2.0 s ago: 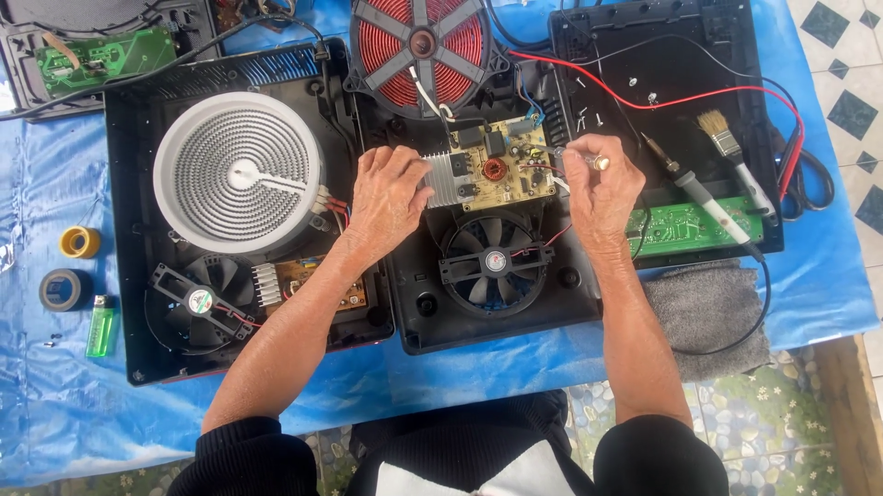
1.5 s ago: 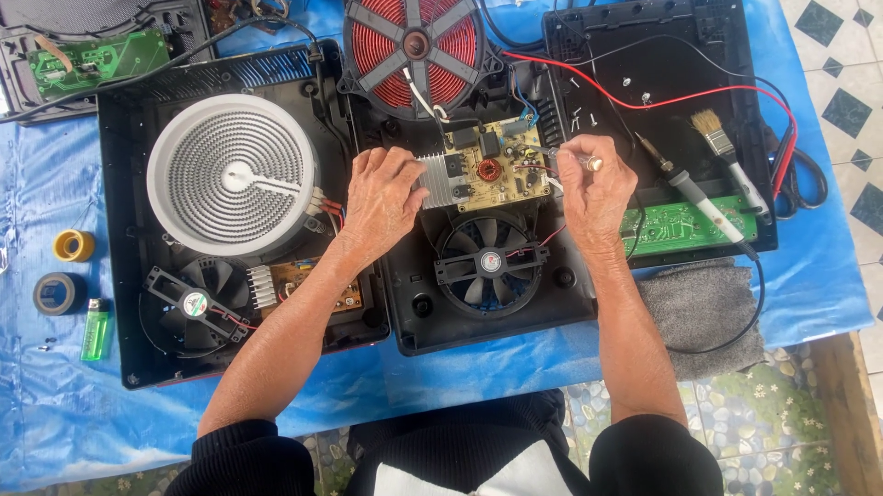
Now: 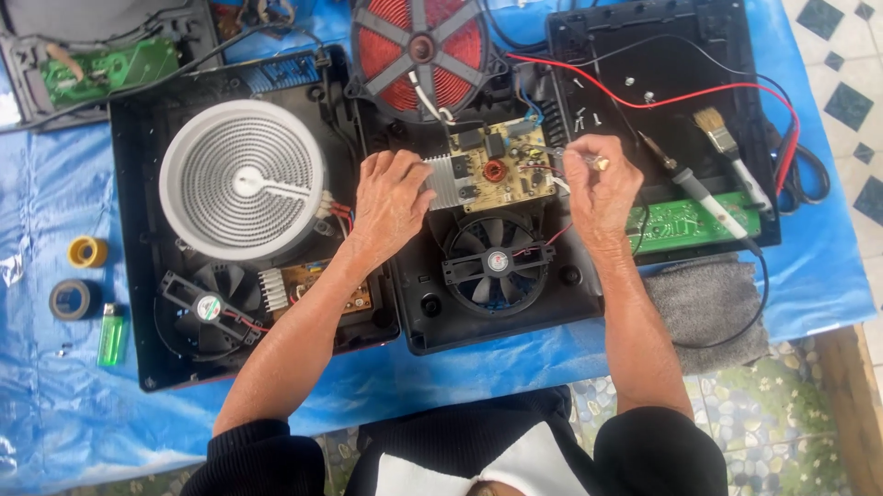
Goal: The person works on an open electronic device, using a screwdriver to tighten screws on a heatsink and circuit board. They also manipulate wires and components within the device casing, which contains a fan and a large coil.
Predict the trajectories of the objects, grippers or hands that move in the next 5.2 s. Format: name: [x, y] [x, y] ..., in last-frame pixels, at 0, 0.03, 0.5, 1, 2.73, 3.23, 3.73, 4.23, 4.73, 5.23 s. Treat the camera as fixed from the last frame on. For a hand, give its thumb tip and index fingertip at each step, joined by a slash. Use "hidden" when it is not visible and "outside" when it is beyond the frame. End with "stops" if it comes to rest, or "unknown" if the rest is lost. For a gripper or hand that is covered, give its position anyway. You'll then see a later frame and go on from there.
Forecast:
gold-capped screwdriver: [585, 160] [585, 159] [584, 160] [586, 161] hidden [608, 98] [541, 248] [515, 264] [569, 241] [576, 280]

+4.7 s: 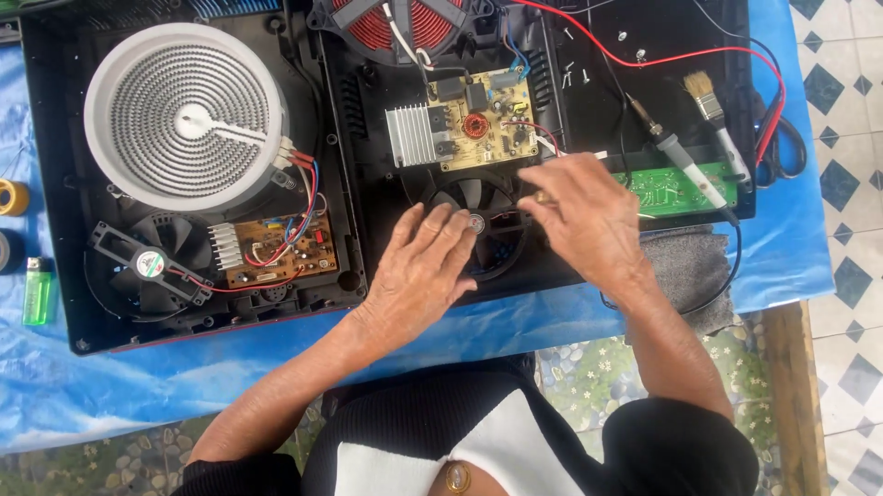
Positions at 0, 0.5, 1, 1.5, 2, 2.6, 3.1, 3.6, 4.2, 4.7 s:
gold-capped screwdriver: [552, 200] [556, 241] [648, 75] [625, 58] [617, 49] [601, 39] [486, 223] [466, 242] [447, 212] [444, 220]
left hand: [472, 285]/[469, 232] [471, 283]/[482, 234] [477, 280]/[483, 223] [428, 249]/[419, 221] [425, 248]/[419, 224] [416, 236]/[411, 216] [420, 228]/[435, 219] [420, 232]/[429, 225] [418, 280]/[408, 272] [413, 263]/[406, 248]
right hand: [517, 206]/[518, 179] [529, 234]/[522, 218] [620, 65]/[617, 62] [582, 65]/[588, 52] [581, 49]/[583, 34] [568, 43]/[568, 32] [428, 229]/[426, 212] [444, 236]/[440, 232] [427, 234]/[425, 230] [423, 232]/[432, 230]

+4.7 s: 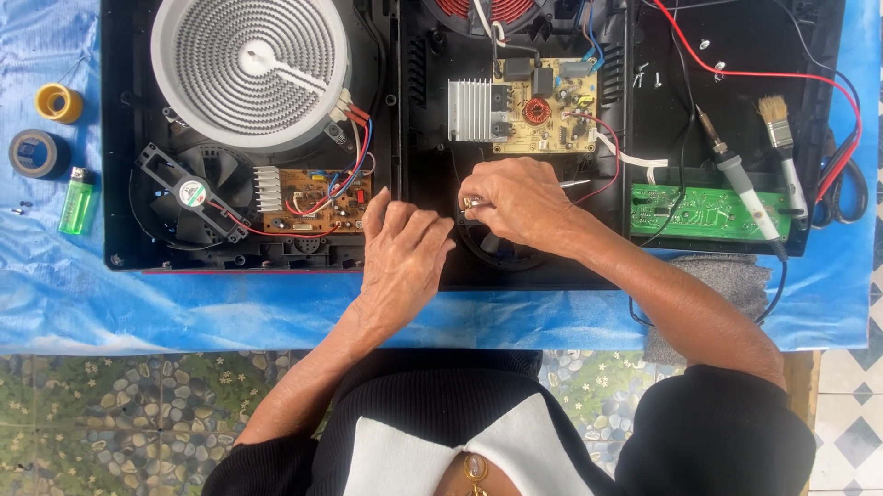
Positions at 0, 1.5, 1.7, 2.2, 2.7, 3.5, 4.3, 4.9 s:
right hand: [465, 210]/[474, 210] [461, 210]/[473, 205] [458, 210]/[470, 205] [468, 210]/[482, 209] [460, 206]/[477, 208] [460, 209]/[474, 209] [474, 200]/[493, 209] [470, 205]/[488, 211]

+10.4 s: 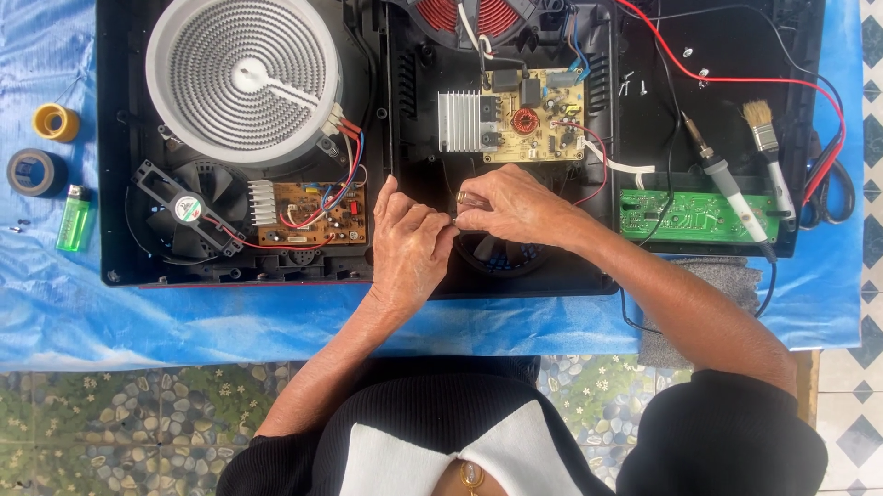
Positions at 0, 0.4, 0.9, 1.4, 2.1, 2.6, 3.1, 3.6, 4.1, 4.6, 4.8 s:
right hand: [459, 218]/[478, 221] [462, 215]/[459, 212] [450, 219]/[449, 210] [449, 219]/[448, 211] [442, 226]/[445, 195] [444, 239]/[422, 225] [448, 245]/[429, 249] [450, 240]/[425, 245] [462, 233]/[435, 245] [445, 236]/[424, 234] [443, 234]/[428, 236]

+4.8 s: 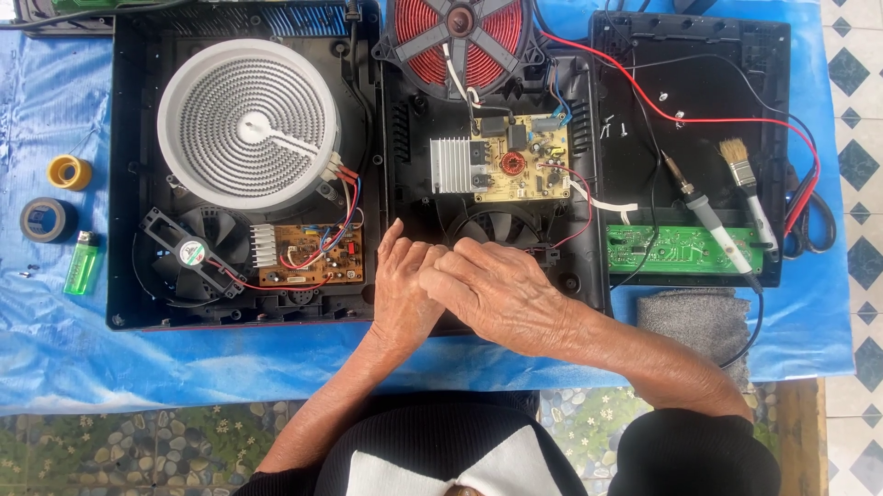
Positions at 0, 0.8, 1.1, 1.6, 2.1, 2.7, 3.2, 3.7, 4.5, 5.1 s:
right hand: [437, 276]/[423, 278] [448, 275]/[429, 281] [447, 276]/[429, 282] [439, 275]/[428, 278] [437, 273]/[426, 276] [425, 271]/[430, 278] [428, 274]/[435, 287] [430, 284]/[436, 295] [436, 269]/[428, 276] [440, 264]/[431, 251]

